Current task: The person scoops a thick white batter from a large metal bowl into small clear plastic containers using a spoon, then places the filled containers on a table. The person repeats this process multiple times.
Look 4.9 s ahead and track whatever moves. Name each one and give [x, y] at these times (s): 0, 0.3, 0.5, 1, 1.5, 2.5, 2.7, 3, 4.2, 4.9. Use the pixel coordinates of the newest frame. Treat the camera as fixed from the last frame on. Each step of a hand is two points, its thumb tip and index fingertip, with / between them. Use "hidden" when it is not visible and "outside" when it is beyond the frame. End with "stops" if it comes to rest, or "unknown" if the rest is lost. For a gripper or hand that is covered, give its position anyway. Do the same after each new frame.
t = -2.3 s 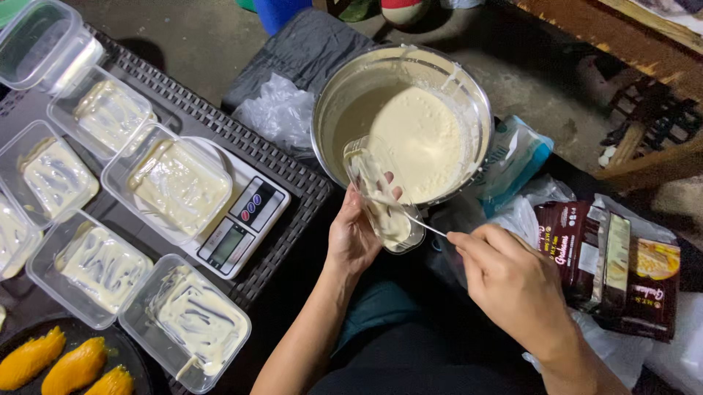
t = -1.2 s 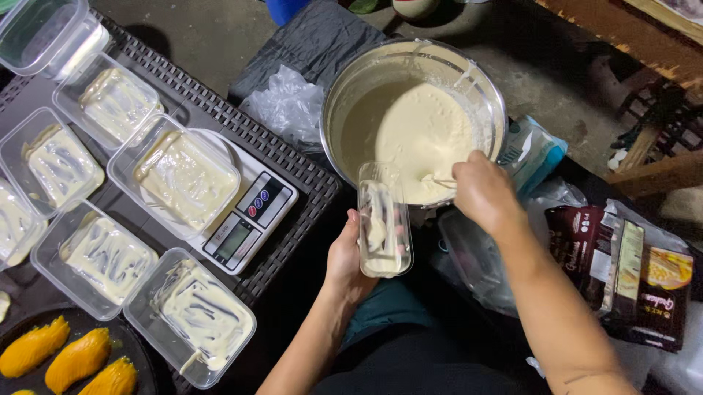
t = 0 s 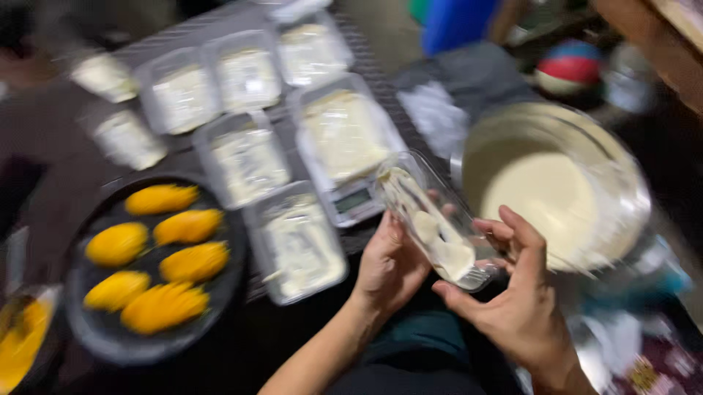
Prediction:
metal spoon: hidden hidden hidden hidden hidden [564, 246] [564, 246] [564, 246] [557, 244] [540, 233]
small narrow clear plastic container: [432, 223] [272, 216] [142, 193] [83, 157] [17, 171] hidden hidden hidden hidden hidden
small narrow clear plastic container: hidden hidden hidden hidden hidden [542, 292] [548, 292] [552, 293] [506, 298] [500, 259]
left hand: [394, 219]/[415, 186] [251, 239]/[270, 207] [186, 267]/[185, 243] [143, 278]/[141, 259] [224, 247]/[229, 228] [520, 310]/[514, 310] [529, 309]/[523, 309] [532, 311]/[522, 306] [497, 284]/[492, 276] [481, 229]/[490, 236]
right hand: [440, 286]/[506, 209] [312, 252]/[337, 167] [193, 211]/[207, 140] [101, 191]/[95, 136] [127, 157]/[131, 94] [535, 317]/[536, 320] [539, 316]/[545, 319] [541, 318]/[551, 317] [591, 243]/[596, 244] [580, 234]/[575, 235]

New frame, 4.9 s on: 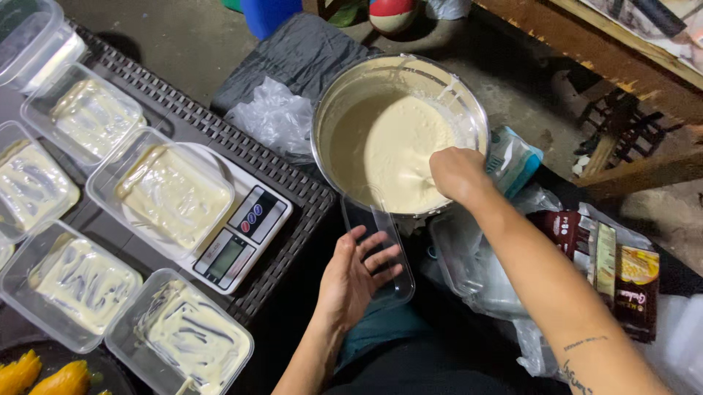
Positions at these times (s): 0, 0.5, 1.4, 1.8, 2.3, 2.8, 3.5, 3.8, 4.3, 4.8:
metal spoon: [424, 179] [430, 176] [446, 167] [433, 181] [422, 209] [424, 208] [415, 218] [404, 224] [404, 212] [407, 243]
small narrow clear plastic container: [378, 248] [373, 210] [388, 200] [419, 194] [410, 205] [408, 210] [398, 220] [387, 217] [387, 219] [400, 238]
left hand: [343, 233]/[365, 225] [349, 201]/[371, 192] [367, 191]/[372, 191] [402, 192]/[398, 175] [395, 212]/[392, 181] [406, 234]/[385, 185] [383, 236]/[381, 190] [370, 234]/[370, 183] [368, 224]/[379, 188] [383, 237]/[404, 209]
right hand: [447, 172]/[445, 173] [467, 203]/[462, 195] [490, 200]/[487, 188] [483, 214]/[477, 205] [463, 248]/[456, 225] [472, 250]/[467, 228] [474, 259]/[464, 238] [458, 263]/[452, 243] [458, 251]/[451, 234] [461, 228]/[442, 230]

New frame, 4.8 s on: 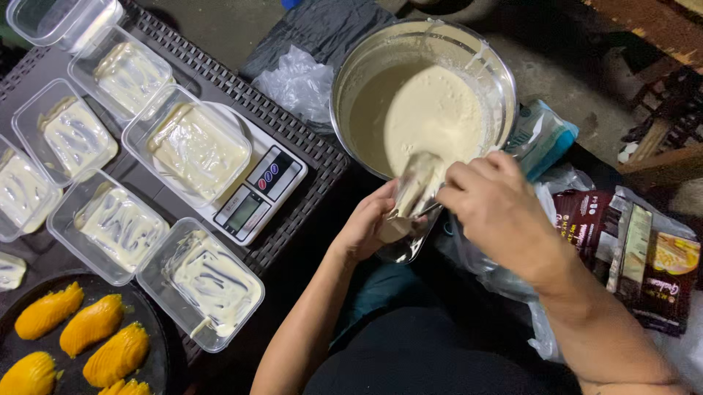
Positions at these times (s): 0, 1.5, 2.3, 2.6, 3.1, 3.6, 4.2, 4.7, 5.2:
metal spoon: [420, 214] [432, 196] [419, 214] [416, 211] [424, 222] [444, 193] [435, 211] [444, 181] [444, 171]
small narrow clear plastic container: [411, 206] [404, 204] [400, 196] [403, 202] [412, 212] [415, 226] [413, 217] [413, 209] [420, 215]
left hand: [393, 204]/[417, 178] [382, 187]/[411, 174] [374, 184]/[398, 166] [380, 187]/[405, 177] [395, 197]/[415, 188] [395, 201]/[417, 204] [391, 195]/[414, 190] [388, 195]/[420, 190] [395, 194]/[418, 186]
right hand: [471, 196]/[452, 197] [466, 199]/[457, 198] [458, 205]/[449, 205] [454, 208]/[444, 206] [468, 202]/[453, 204] [495, 169]/[469, 170] [496, 189]/[469, 187] [501, 178]/[477, 176] [503, 174]/[480, 171]

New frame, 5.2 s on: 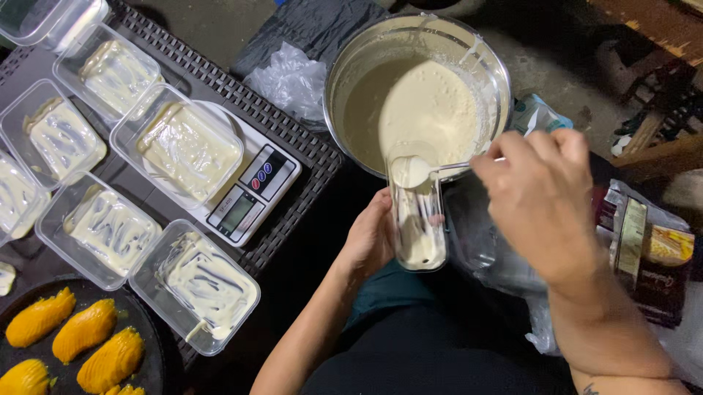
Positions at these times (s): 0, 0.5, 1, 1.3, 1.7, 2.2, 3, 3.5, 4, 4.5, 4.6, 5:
metal spoon: [439, 168] [430, 217] [410, 202] [407, 197] [435, 213] [424, 208] [441, 191] [447, 159] [441, 172] [447, 170] [446, 171] hidden
small narrow clear plastic container: [416, 212] [390, 193] [399, 198] [401, 196] [384, 183] [390, 189] [407, 197] [388, 210] [389, 212] [388, 213] [387, 214] [354, 205]
left hand: [391, 191]/[414, 183] [370, 201]/[379, 171] [380, 217]/[380, 173] [382, 216]/[379, 167] [368, 204]/[363, 155] [370, 202]/[375, 159] [383, 191]/[393, 176] [361, 204]/[378, 191] [362, 205]/[380, 191] [360, 205]/[379, 193] [358, 205]/[378, 193] [321, 213]/[329, 188]
right hand: [498, 170]/[475, 167] [483, 266]/[469, 239] [464, 249]/[451, 220] [460, 242]/[448, 215] [490, 255]/[478, 233] [489, 233]/[471, 220] [510, 212]/[491, 198] [475, 157]/[473, 159] [457, 183]/[444, 164] [469, 179]/[457, 162] [467, 181]/[456, 162] [415, 211]/[416, 166]

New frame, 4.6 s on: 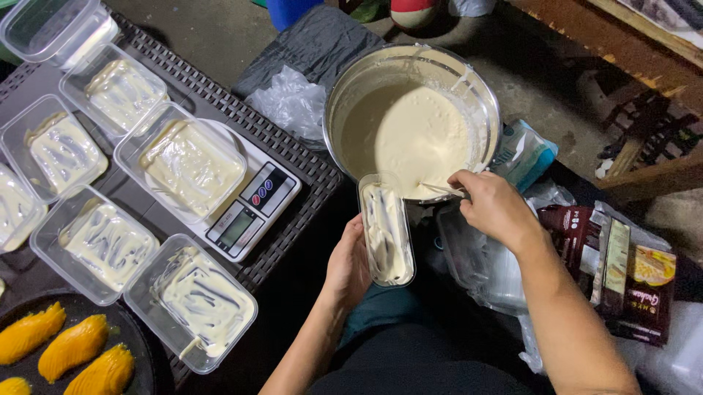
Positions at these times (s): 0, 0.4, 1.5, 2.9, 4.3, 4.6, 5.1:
metal spoon: [442, 189] hidden hidden [456, 173] [456, 173] [456, 173] [449, 173]
small narrow clear plastic container: [386, 230] [356, 221] outside hidden hidden hidden hidden
small narrow clear plastic container: hidden hidden hidden hidden [482, 224] [480, 232] [404, 254]
left hand: [358, 221]/[377, 210] [323, 229]/[331, 204] outside [430, 271]/[437, 263] [467, 241]/[457, 235] [439, 226]/[446, 228] [377, 225]/[396, 221]
right hand: [463, 199]/[453, 181] [415, 227]/[416, 185] outside [511, 252]/[513, 245] [494, 247]/[499, 249] [506, 267]/[514, 270] [462, 165]/[468, 161]

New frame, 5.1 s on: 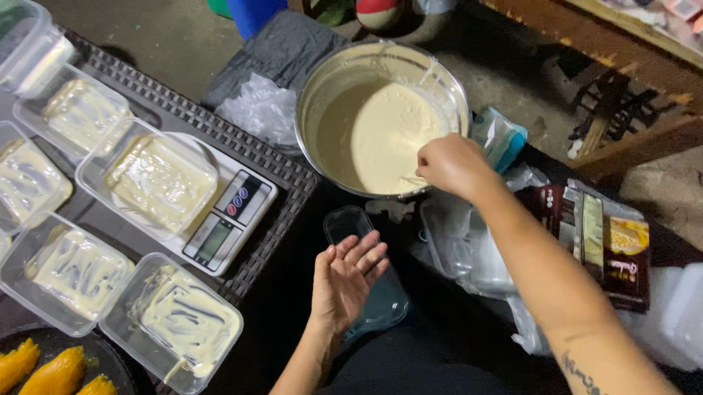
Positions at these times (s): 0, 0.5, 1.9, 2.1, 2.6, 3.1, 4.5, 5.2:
metal spoon: [413, 179] [402, 167] [413, 162] [416, 161] [434, 136] [408, 179] [402, 213] [397, 204]
small narrow clear plastic container: [366, 269] [366, 252] [359, 204] [359, 203] [382, 169] [391, 162] [361, 178] [365, 192]
left hand: [334, 242]/[357, 235] [332, 232]/[352, 218] [330, 194]/[341, 184] [330, 188]/[343, 187] [362, 154]/[378, 158] [371, 165]/[366, 144] [352, 196]/[337, 159] [367, 219]/[344, 169]
right hand: [418, 172]/[424, 168] [418, 149]/[417, 151] [447, 180]/[445, 171] [447, 180]/[446, 172] [486, 163]/[482, 150] [446, 217]/[434, 185] [465, 239]/[448, 220] [462, 238]/[446, 217]

